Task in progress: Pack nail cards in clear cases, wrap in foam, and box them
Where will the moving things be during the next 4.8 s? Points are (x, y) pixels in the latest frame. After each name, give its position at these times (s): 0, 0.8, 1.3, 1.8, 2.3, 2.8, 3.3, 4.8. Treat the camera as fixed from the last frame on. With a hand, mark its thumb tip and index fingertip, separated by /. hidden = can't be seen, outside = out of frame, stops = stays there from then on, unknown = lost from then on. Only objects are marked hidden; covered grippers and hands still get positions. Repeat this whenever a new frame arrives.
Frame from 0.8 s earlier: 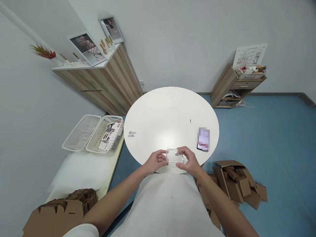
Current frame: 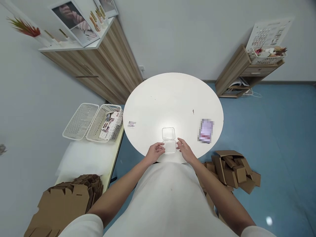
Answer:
clear plastic hinged case: (169, 141) (170, 141) (171, 134) stops
card of purple press-on nails: (132, 124) (132, 124) (132, 124) (132, 124) (132, 124) (132, 124) (132, 125) (150, 134)
left hand: (165, 151)/(164, 145) (164, 151)/(164, 146) (166, 146)/(166, 140) (165, 146)/(166, 140) (165, 147)/(163, 140) (133, 136)/(134, 132) (130, 131)/(131, 121) (148, 140)/(149, 130)
right hand: (179, 142)/(177, 139) (172, 150)/(175, 144) (170, 146)/(173, 139) (169, 148)/(174, 138) (171, 149)/(177, 139) (154, 141)/(153, 138) (134, 131)/(138, 122) (154, 141)/(156, 130)

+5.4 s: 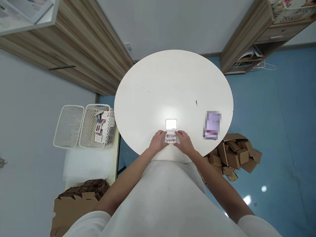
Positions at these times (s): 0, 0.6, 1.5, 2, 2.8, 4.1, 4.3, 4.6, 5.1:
clear plastic hinged case: (171, 130) (171, 130) (171, 132) (166, 138) (138, 172) (142, 178) (145, 175) (157, 171) (169, 162)
card of purple press-on nails: (171, 138) (171, 137) (171, 137) (166, 143) (137, 179) (141, 180) (144, 176) (156, 171) (169, 162)
left hand: (168, 144)/(167, 133) (167, 143)/(168, 132) (168, 143)/(164, 134) (162, 143)/(161, 141) (129, 177)/(133, 170) (132, 177)/(137, 172) (135, 173)/(140, 169) (149, 176)/(155, 164) (167, 170)/(168, 161)
right hand: (175, 144)/(174, 132) (175, 143)/(173, 132) (175, 144)/(176, 131) (170, 146)/(172, 137) (148, 174)/(149, 164) (150, 184)/(153, 168) (152, 181)/(157, 164) (163, 177)/(168, 159) (177, 168)/(179, 151)

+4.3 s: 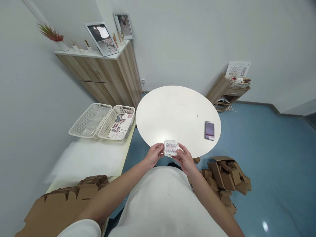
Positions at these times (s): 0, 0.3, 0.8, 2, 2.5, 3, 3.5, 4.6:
clear plastic hinged case: (171, 148) (179, 145) (187, 141) (149, 126) (142, 120) stops
card of purple press-on nails: (171, 148) (179, 145) (187, 141) (149, 126) (142, 120) stops
left hand: (164, 145)/(165, 147) (176, 147)/(175, 144) (187, 145)/(185, 144) (147, 128)/(144, 126) (142, 122)/(138, 120) (142, 122)/(137, 119) (142, 126)/(136, 122) (133, 170)/(130, 165)
right hand: (178, 149)/(177, 144) (186, 146)/(185, 140) (194, 143)/(192, 137) (151, 130)/(154, 125) (144, 124)/(148, 119) (141, 123)/(148, 118) (144, 127)/(152, 121) (140, 164)/(137, 160)

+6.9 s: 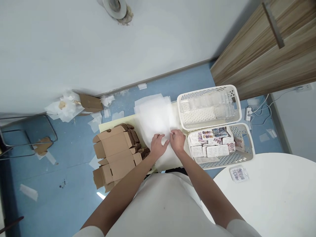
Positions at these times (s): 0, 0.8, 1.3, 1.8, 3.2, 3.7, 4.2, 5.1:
clear plastic hinged case: (239, 174) (239, 174) (239, 174) (239, 174) (239, 174) (239, 174) (238, 174) outside
card of purple press-on nails: (239, 174) (239, 174) (239, 174) (239, 174) (239, 174) (239, 174) (237, 175) outside
white foam sheet: (158, 125) (160, 142) (185, 194) outside (236, 227) (234, 230) stops
left hand: (168, 141)/(165, 135) (172, 170)/(172, 168) (170, 188)/(167, 169) (205, 220)/(211, 204) (214, 222)/(222, 217) (219, 212)/(225, 198) (227, 177)/(233, 162) (220, 235)/(232, 231)
right hand: (172, 134)/(171, 133) (169, 158)/(172, 147) (197, 226)/(197, 214) outside outside/(238, 236) (225, 231)/(230, 222) (238, 189)/(240, 179) outside

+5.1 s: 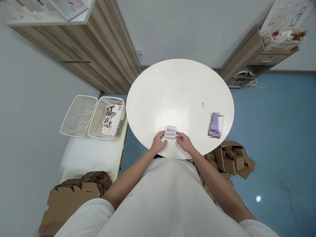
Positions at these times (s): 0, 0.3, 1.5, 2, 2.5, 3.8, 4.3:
clear plastic hinged case: (171, 132) (173, 139) (173, 140) (172, 141) (171, 143) hidden hidden
card of purple press-on nails: (171, 132) (173, 139) hidden (172, 141) (171, 143) hidden hidden
white foam sheet: (173, 130) (173, 130) (174, 129) (173, 129) (171, 132) (166, 127) (167, 132)
left hand: (164, 140)/(166, 131) (166, 148)/(168, 138) (167, 150)/(171, 140) (166, 148)/(171, 141) (166, 148)/(171, 144) (169, 144)/(170, 132) (166, 153)/(168, 142)
right hand: (177, 140)/(175, 131) (180, 147)/(177, 138) (173, 145)/(181, 140) (174, 144)/(174, 141) (171, 154)/(172, 142) (175, 132)/(174, 128) (169, 153)/(167, 140)

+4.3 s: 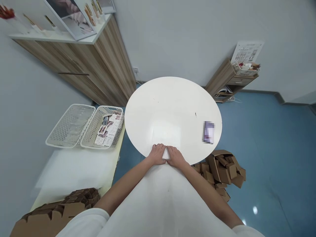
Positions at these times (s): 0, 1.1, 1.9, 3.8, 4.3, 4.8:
white foam sheet: (166, 140) (163, 140) (168, 140) (159, 146) (163, 143) (163, 143)
left hand: (166, 160)/(167, 150) (156, 142)/(156, 143) (165, 151)/(169, 142) unknown
right hand: (169, 161)/(166, 148) (171, 143)/(170, 140) (179, 147)/(182, 144) (167, 155)/(165, 145) (165, 157)/(164, 146) (164, 155)/(164, 146)

